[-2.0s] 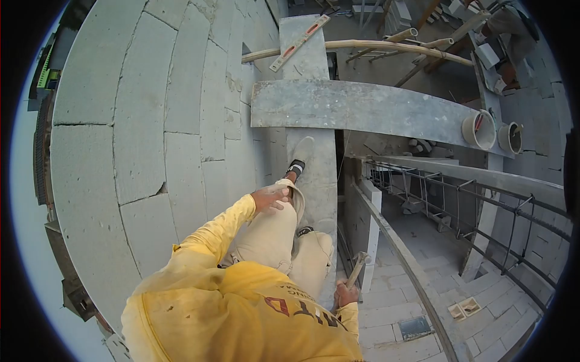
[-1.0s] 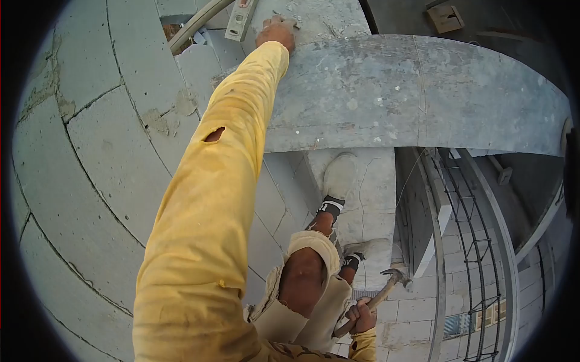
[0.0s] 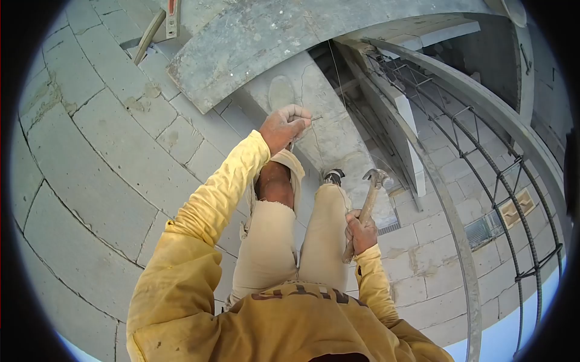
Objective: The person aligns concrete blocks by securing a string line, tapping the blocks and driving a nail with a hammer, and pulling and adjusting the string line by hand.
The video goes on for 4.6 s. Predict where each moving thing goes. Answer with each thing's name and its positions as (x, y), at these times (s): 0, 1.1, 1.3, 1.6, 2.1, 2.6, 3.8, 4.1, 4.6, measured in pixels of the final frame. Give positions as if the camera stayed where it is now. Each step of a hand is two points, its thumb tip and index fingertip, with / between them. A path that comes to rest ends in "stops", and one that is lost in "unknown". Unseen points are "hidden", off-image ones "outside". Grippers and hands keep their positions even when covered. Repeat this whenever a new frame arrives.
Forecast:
claw hammer with wooden handle: (366, 210) (376, 274) (373, 274) (380, 298) (418, 240) (406, 173) (413, 176) (417, 178) (412, 186)
long steel nail: (310, 119) hidden hidden hidden hidden (389, 177) (403, 180) (413, 171) (419, 169)
short thin tie wire: (316, 140) hidden hidden hidden hidden (395, 173) (382, 175) (389, 173) (398, 174)
left hand: (306, 122)/(308, 117) (325, 269)/(319, 265) (339, 286)/(330, 281) (336, 293)/(328, 285) (367, 245)/(362, 244) (385, 174)/(385, 171) (400, 173)/(397, 175) (410, 165)/(408, 167) (418, 164)/(417, 167)
right hand: (349, 215)/(350, 217) (365, 281)/(367, 278) (363, 284)/(364, 282) (367, 303)/(366, 303) (411, 245)/(412, 245) (401, 181)/(403, 180) (407, 180)/(408, 176) (409, 180)/(409, 178) (405, 185)/(404, 181)

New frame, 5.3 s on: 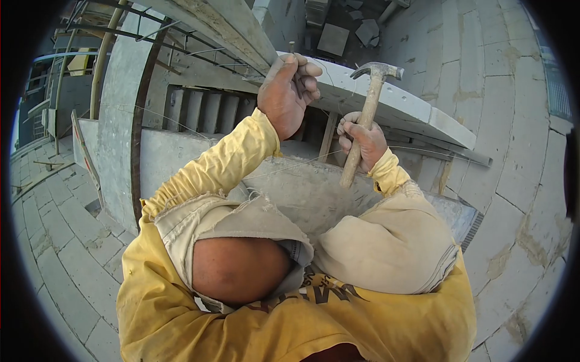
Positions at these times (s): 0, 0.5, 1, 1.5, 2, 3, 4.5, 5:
claw hammer with wooden handle: (366, 118) (375, 112) (373, 117) (365, 105) (329, 113) (384, 109) (374, 84) (375, 43)
long steel nail: (292, 56) (331, 113) (328, 141) (291, 117) (297, 126) (341, 114) (348, 71) (354, 29)
short thin tie wire: (313, 91) hidden hidden hidden (271, 171) (289, 120) (264, 106) (309, 69)
left hand: (290, 58)/(303, 62) (328, 117)/(324, 111) (323, 145)/(321, 139) (292, 130)/(292, 129) (302, 148)/(292, 141) (277, 123)/(285, 128) (266, 45)/(269, 39) (290, 20)/(288, 20)
right hand: (348, 125)/(344, 123) (369, 135)/(370, 133) (361, 139)/(361, 138) (358, 130)/(360, 125) (315, 134)/(316, 129) (363, 114)/(361, 116) (359, 80)/(356, 82) (364, 37)/(360, 39)

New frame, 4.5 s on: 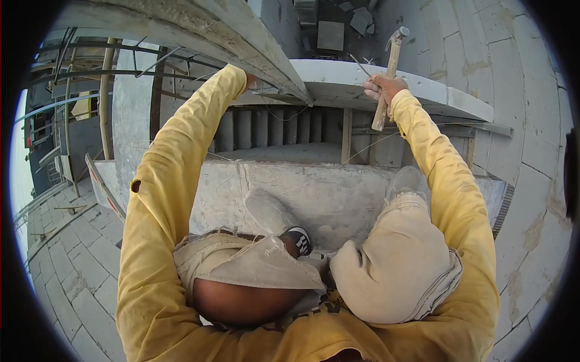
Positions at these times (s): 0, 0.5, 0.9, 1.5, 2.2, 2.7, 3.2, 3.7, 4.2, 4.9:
claw hammer with wooden handle: (390, 76) (380, 33) (344, 20) (331, 19) (329, 31) (324, 23) (331, 20) (333, 14) (318, 24) (327, 13)
long steel nail: (362, 67) (356, 23) (322, 7) (304, 7) (303, 27) (302, 26) (307, 29) (310, 24) stops
short thin tie wire: (285, 119) (322, 72) (314, 63) (310, 61) (309, 63) (311, 61) (310, 61) (314, 58) (308, 58) (308, 57)
left hand: (272, 56)/(274, 49) (290, 25)/(288, 26) (302, 41)/(299, 37) (308, 39)/(305, 37) (308, 37)/(306, 36) (310, 29)/(311, 32) (311, 28)/(310, 32) (316, 22)/(314, 27) (296, 20)/(299, 22) (310, 18)/(310, 23)
right hand: (375, 75)/(371, 77) (367, 28)/(364, 31) (335, 12)/(331, 15) (317, 11)/(315, 14) (315, 32)/(314, 34) (314, 29)/(315, 31) (318, 21)/(318, 22) (316, 13)/(317, 15) (305, 24)/(306, 28) (313, 14)/(317, 17)

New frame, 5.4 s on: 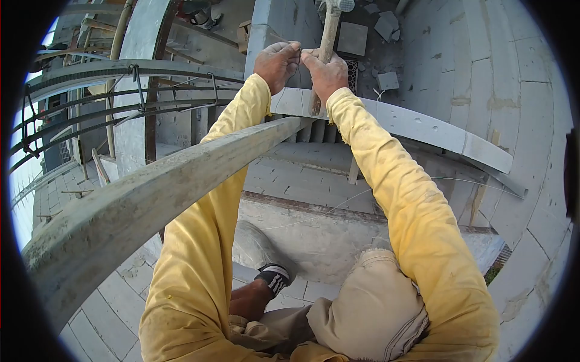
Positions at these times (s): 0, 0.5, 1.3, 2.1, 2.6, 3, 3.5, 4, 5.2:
claw hammer with wooden handle: (325, 52) (339, 47) (329, 45) (326, 52) (329, 54) (319, 42) (314, 47) (312, 53) (299, 60)
long steel nail: (303, 46) (299, 44) hidden (298, 51) (306, 53) (303, 49) hidden hidden (311, 78)
short thin tie wire: (301, 92) (299, 92) (306, 91) (310, 99) (311, 100) (310, 99) (310, 99) (310, 97) (311, 94)
left hand: (295, 44)/(299, 47) (302, 43)/(306, 49) (307, 44)/(309, 50) (302, 66)/(303, 60) (287, 130)/(291, 91) (295, 135)/(298, 90) (294, 126)/(298, 88) (294, 118)/(298, 86) (290, 112)/(298, 87)
right hand: (307, 54)/(308, 57) (317, 53)/(319, 53) (314, 57)/(314, 52) (309, 62)/(310, 59) (316, 63)/(318, 59) (316, 62)/(318, 54) (321, 63)/(328, 59) (320, 71)/(324, 70) (310, 71)/(314, 67)

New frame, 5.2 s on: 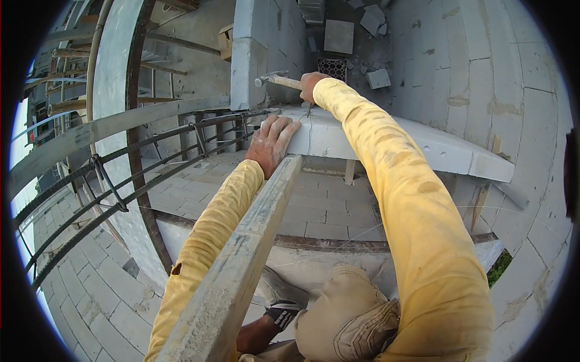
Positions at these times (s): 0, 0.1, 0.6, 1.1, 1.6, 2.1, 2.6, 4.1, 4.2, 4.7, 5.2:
claw hammer with wooden handle: (292, 83) (290, 84) (289, 81) (299, 77) (301, 71) (299, 68) (301, 69) (306, 67) (306, 62) (330, 68) (347, 97)
left hand: (289, 152)/(296, 123) (290, 152)/(297, 123) (294, 160)/(295, 123) (294, 162)/(294, 122) (293, 155)/(297, 123) (294, 158)/(295, 122) (293, 157)/(295, 123) (290, 153)/(296, 122) stops
right hand: (306, 96)/(309, 89) (308, 94)/(307, 89) (297, 90)/(305, 84) (293, 84)/(313, 81) (297, 84)/(313, 77) (300, 83)/(311, 73) (304, 82)/(315, 73) (297, 79)/(319, 68) (299, 78)/(320, 65) (321, 81)/(331, 75) (345, 103)/(350, 80)

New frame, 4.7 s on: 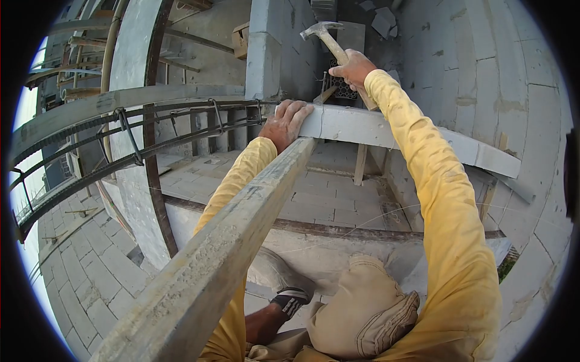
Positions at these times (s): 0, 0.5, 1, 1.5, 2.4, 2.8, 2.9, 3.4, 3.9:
claw hammer with wooden handle: (342, 58) (357, 82) (340, 87) (348, 70) (350, 82) (362, 75) (364, 79) (350, 78) (362, 65)
right hand: (333, 69)/(342, 65) (355, 86)/(360, 67) (336, 96)/(345, 87) (340, 77)/(342, 65) (349, 86)/(353, 74) (371, 87)/(371, 69) (371, 89)/(374, 76) (357, 88)/(366, 85) (364, 79)/(371, 71)

